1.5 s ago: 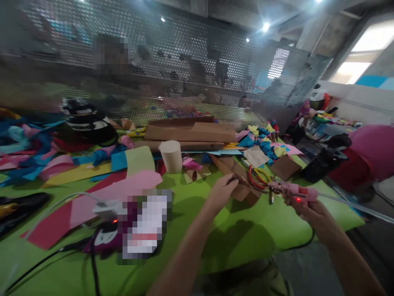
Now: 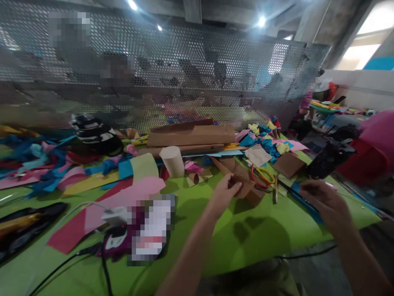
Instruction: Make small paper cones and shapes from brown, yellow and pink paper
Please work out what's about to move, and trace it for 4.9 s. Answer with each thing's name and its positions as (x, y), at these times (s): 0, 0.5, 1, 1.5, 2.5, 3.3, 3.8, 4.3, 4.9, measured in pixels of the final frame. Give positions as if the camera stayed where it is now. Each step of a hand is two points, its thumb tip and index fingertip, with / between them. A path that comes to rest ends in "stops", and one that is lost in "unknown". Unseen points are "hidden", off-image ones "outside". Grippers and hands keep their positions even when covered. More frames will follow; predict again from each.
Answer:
small brown paper piece for a cone: (247, 190) (242, 185) stops
right hand: (300, 193)/(301, 188) (246, 194)/(246, 192) (248, 191)/(246, 185) (249, 193)/(244, 182) (250, 190)/(247, 184) (251, 190)/(248, 185) (250, 189)/(248, 187) (248, 189)/(244, 184) (250, 189)/(246, 183)

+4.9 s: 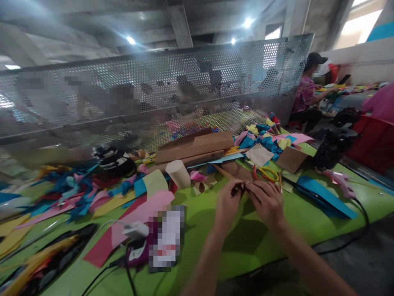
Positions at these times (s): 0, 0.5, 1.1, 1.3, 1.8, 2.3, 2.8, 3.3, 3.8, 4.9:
left hand: (242, 189)/(246, 185) (241, 189)/(245, 183) (243, 191)/(243, 185) (243, 190)/(241, 185) (243, 188)/(239, 185) (242, 190)/(242, 186) (241, 191)/(243, 187) (242, 189)/(245, 187) (241, 192)/(247, 189) (244, 189)/(237, 190)

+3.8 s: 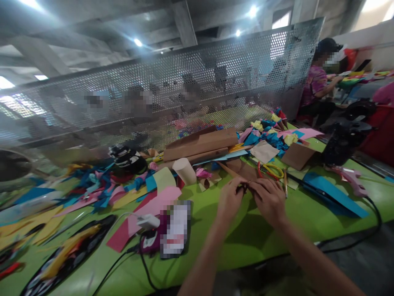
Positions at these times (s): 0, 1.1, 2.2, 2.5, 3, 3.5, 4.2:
left hand: (243, 189)/(250, 186) (246, 186)/(240, 187) (249, 187)/(246, 186) stops

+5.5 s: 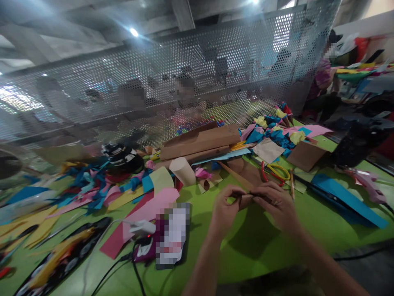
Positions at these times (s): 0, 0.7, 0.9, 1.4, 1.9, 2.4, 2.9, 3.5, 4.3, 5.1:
small brown paper piece for a cone: (247, 200) (247, 200) (247, 200) (247, 201) (247, 203) (247, 204) (248, 202) (249, 200) (248, 191) (250, 192)
left hand: (241, 197)/(246, 195) (242, 197)/(246, 196) (245, 197)/(249, 194) (248, 196)/(248, 195) (251, 200)/(251, 199) (254, 202)/(254, 198) (252, 201)/(254, 193) (246, 202)/(248, 196) (241, 191)/(241, 195) (246, 194)/(246, 193)
right hand: (256, 197)/(251, 193) (255, 197)/(250, 195) (256, 197)/(250, 196) (256, 197)/(254, 195) (257, 199)/(257, 191) (260, 198)/(259, 197) (260, 197)/(261, 196) (262, 195)/(262, 194) stops

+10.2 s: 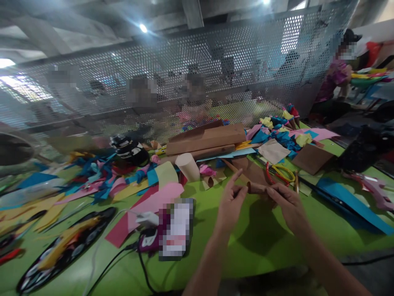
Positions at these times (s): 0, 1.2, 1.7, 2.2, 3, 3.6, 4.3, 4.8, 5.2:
small brown paper piece for a cone: (257, 189) (246, 187) (251, 186) (251, 185) (250, 185) (252, 185) stops
left hand: (248, 186)/(242, 172) (256, 192)/(257, 192) (250, 194)/(249, 190) (248, 197)/(253, 189) (251, 192)/(252, 191) (252, 192)/(254, 190) (250, 185)/(250, 196) (252, 187)/(252, 196) (247, 185)/(251, 198)
right hand: (268, 190)/(266, 197) (263, 194)/(260, 190) (259, 194)/(250, 190) (250, 193)/(247, 195) (251, 186)/(251, 187) (252, 186)/(252, 186) (252, 190)/(249, 189) (252, 192)/(251, 193) (252, 188)/(250, 189)

